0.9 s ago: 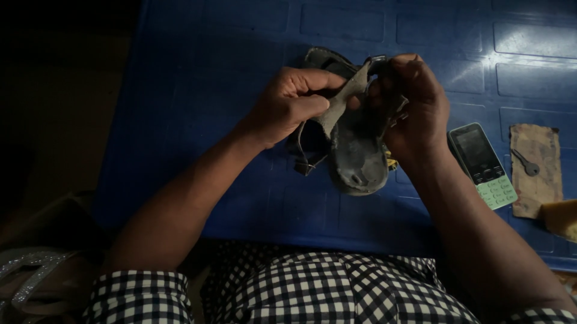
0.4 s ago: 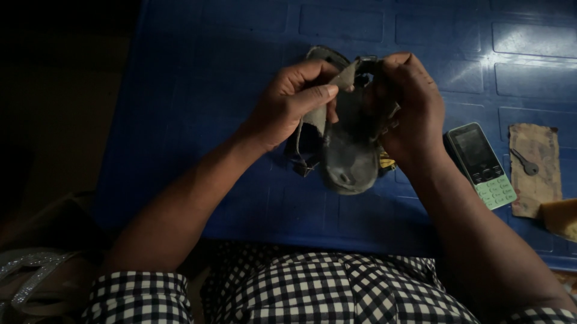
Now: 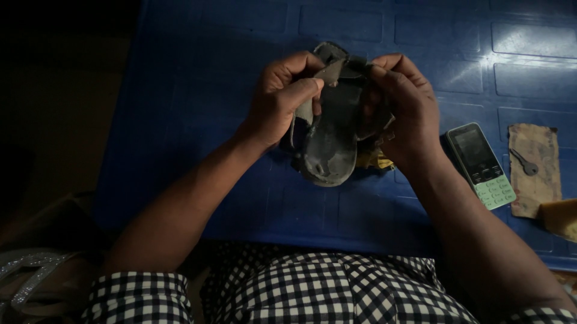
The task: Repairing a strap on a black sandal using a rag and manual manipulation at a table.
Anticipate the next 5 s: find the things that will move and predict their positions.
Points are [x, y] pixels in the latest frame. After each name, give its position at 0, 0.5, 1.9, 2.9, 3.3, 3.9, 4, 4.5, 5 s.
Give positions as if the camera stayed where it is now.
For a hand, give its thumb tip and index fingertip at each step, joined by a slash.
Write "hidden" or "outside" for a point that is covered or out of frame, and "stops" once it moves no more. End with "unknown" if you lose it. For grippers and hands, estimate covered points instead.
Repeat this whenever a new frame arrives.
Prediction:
black sandal: [334, 115] [331, 113] [328, 103] stops
left hand: [319, 83]/[330, 84] [324, 89]/[332, 76] [339, 90]/[337, 103] [336, 85]/[327, 110] [335, 87]/[323, 111] [330, 84]/[317, 108] [330, 84]/[318, 109] [336, 104]/[329, 110] [326, 86]/[309, 111]
right hand: [381, 70]/[373, 70] [386, 66]/[368, 60] [352, 97]/[357, 60] [357, 88]/[366, 73] [358, 87]/[368, 74] [358, 87]/[367, 75] [358, 87]/[368, 76] [361, 84]/[370, 76] [356, 88]/[368, 80]

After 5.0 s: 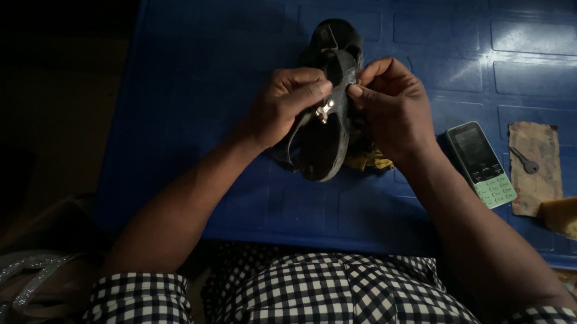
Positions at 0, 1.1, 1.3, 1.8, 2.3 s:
left hand: [325, 85]/[309, 111] [336, 98]/[324, 110] [337, 103]/[327, 112] [348, 115]/[335, 120] [321, 64]/[325, 63]
right hand: [355, 87]/[367, 79] [351, 90]/[363, 85] [353, 88]/[363, 83] [365, 76]/[370, 79] [358, 89]/[369, 87]

